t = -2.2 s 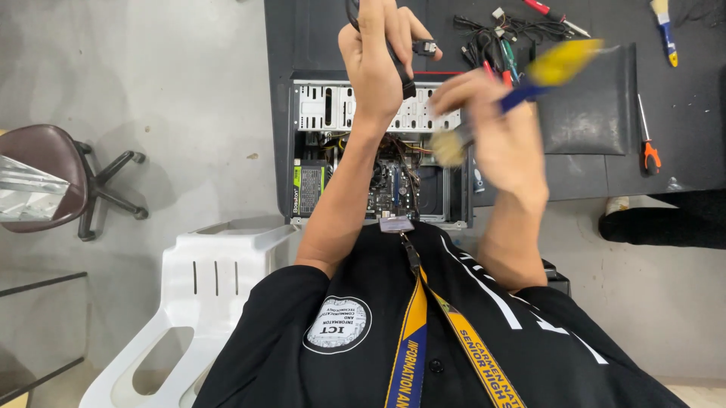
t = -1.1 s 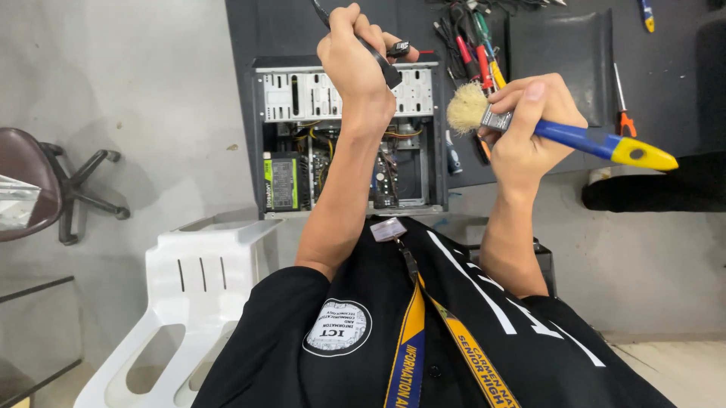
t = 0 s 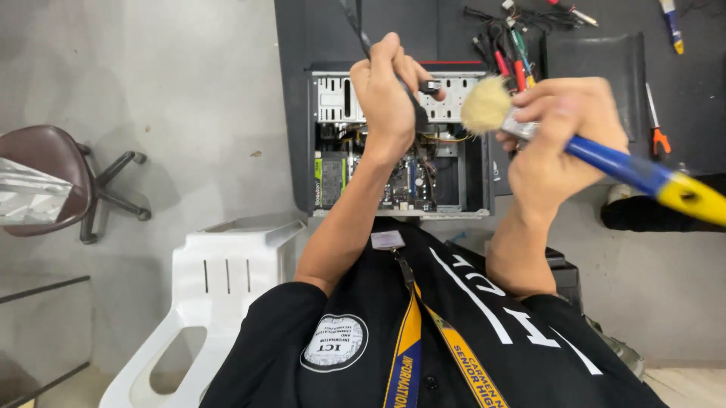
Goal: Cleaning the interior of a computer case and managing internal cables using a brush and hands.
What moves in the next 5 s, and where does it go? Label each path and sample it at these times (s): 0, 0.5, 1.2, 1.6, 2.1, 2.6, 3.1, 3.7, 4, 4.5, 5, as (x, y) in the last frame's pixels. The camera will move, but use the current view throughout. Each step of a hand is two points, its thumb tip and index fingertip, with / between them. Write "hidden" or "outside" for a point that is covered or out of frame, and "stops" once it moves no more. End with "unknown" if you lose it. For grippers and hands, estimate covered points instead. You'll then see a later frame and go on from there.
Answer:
blue and yellow paintbrush: (596, 154) (604, 52) (671, 18) (538, 80) (659, 76) (539, 69) (581, 73) (605, 58) (609, 46) (582, 67) (545, 87)
black SATA cable: (391, 68) (445, 81) (474, 59) (498, 118) (518, 101) (441, 70) (465, 78) (481, 52) (489, 39) (483, 63) (478, 43)
left hand: (398, 38)/(417, 94) (468, 93)/(431, 145) (501, 87)/(457, 133) (527, 130)/(494, 93) (514, 60)/(520, 47) (459, 28)/(490, 25) (496, 63)/outside (511, 44)/(529, 36) (478, 63)/(511, 51) (491, 67)/outside outside
right hand: (561, 95)/(517, 117) outside/(529, 40) outside/(586, 4) (505, 89)/(510, 103) (574, 66)/(581, 71) (474, 58)/(491, 44) (521, 41)/(537, 31) (546, 34)/(565, 22) (548, 25)/(560, 6) (516, 52)/(523, 43) (476, 49)/(483, 45)

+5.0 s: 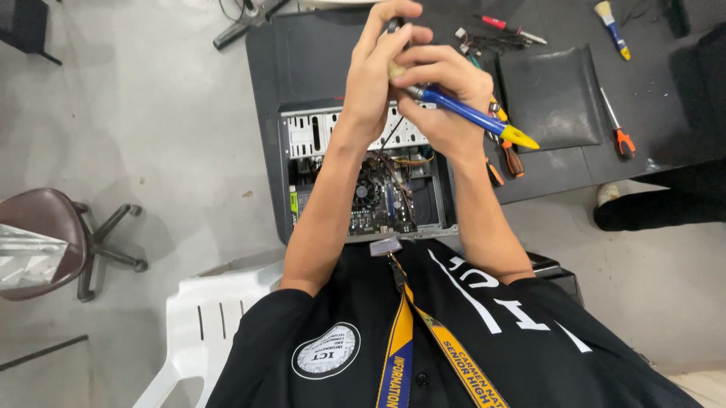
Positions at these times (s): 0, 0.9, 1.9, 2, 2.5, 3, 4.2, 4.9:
blue and yellow paintbrush: (463, 110) (509, 96) (475, 104) (476, 108) (473, 115) (466, 111) (458, 110) (431, 135)
black SATA cable: (397, 79) (425, 108) (407, 100) (409, 103) (409, 108) (387, 92) (390, 88) (391, 133)
left hand: (408, 32)/(419, 15) (428, 41)/outside (460, 77)/(457, 68) (543, 97)/(541, 85) (682, 133)/(660, 116) (395, 85)/(400, 58) (399, 64)/(396, 37) (384, 73)/(413, 63)
right hand: (398, 84)/(399, 80) (421, 90)/(445, 87) (403, 102)/(420, 98) (404, 102)/(422, 99) (402, 108)/(420, 104) (385, 115)/(404, 112) (389, 106)/(406, 102) (384, 122)/(384, 105)

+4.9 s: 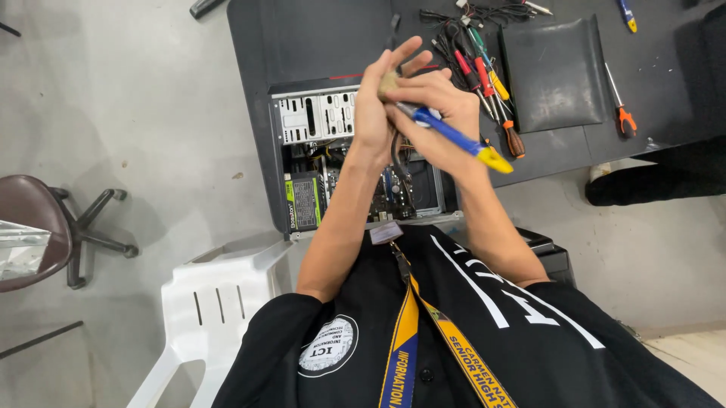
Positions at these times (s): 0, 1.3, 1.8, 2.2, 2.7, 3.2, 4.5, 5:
blue and yellow paintbrush: (445, 129) (462, 126) (446, 133) (467, 124) (475, 138) (470, 125) stops
black SATA cable: (395, 119) (392, 99) (387, 108) (323, 142) (260, 175) (284, 160) (335, 159) (324, 160)
left hand: (387, 53)/(419, 42) (389, 76)/(397, 78) (389, 91)/(395, 103) unknown
right hand: (388, 109)/(388, 90) (396, 136)/(400, 132) (387, 137)/(387, 132) (420, 135)/(417, 128) (465, 158)/(474, 155) (334, 174)/(324, 148) (344, 158)/(330, 147) (354, 159)/(339, 150)

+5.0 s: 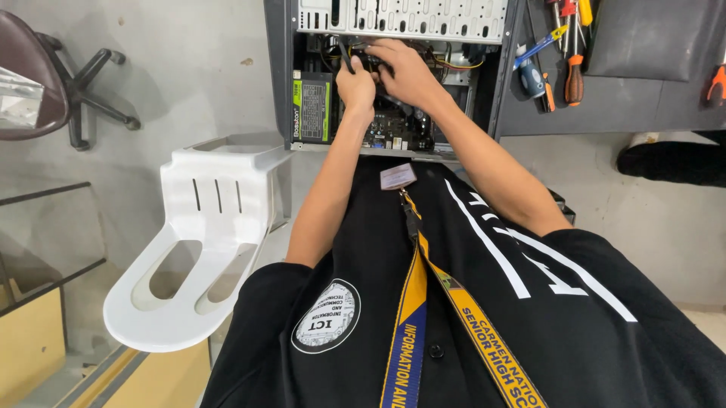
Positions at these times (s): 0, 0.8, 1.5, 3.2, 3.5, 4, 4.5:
black SATA cable: (346, 59) (419, 61) (577, 74) hidden (476, 84) (397, 55) (379, 74)
left hand: (352, 58)/(359, 54) (421, 34)/(440, 11) (383, 56)/(385, 72) (361, 100)/(368, 109) (301, 37)/(315, 35) (260, 17)/(273, 11) (302, 36)/(313, 37)
right hand: (383, 65)/(367, 49) (421, 121)/(424, 99) (673, 77)/(699, 73) unknown

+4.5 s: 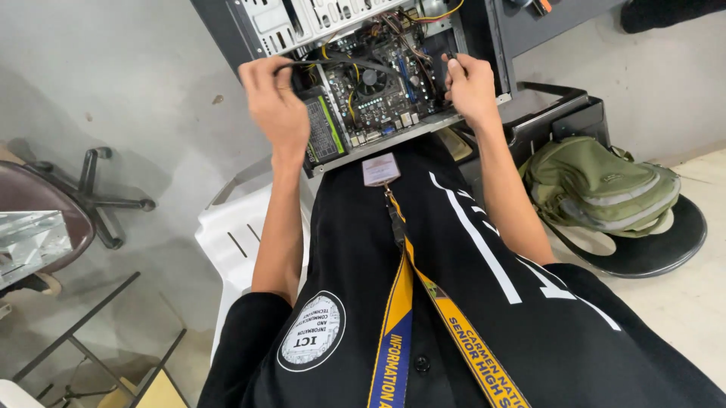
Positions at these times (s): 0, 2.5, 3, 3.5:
black SATA cable: (363, 63) (431, 74) (433, 73) (452, 82)
right hand: (455, 57)/(444, 68) (455, 19)/(449, 22) (447, 24)/(441, 34) (432, 27)/(422, 44)

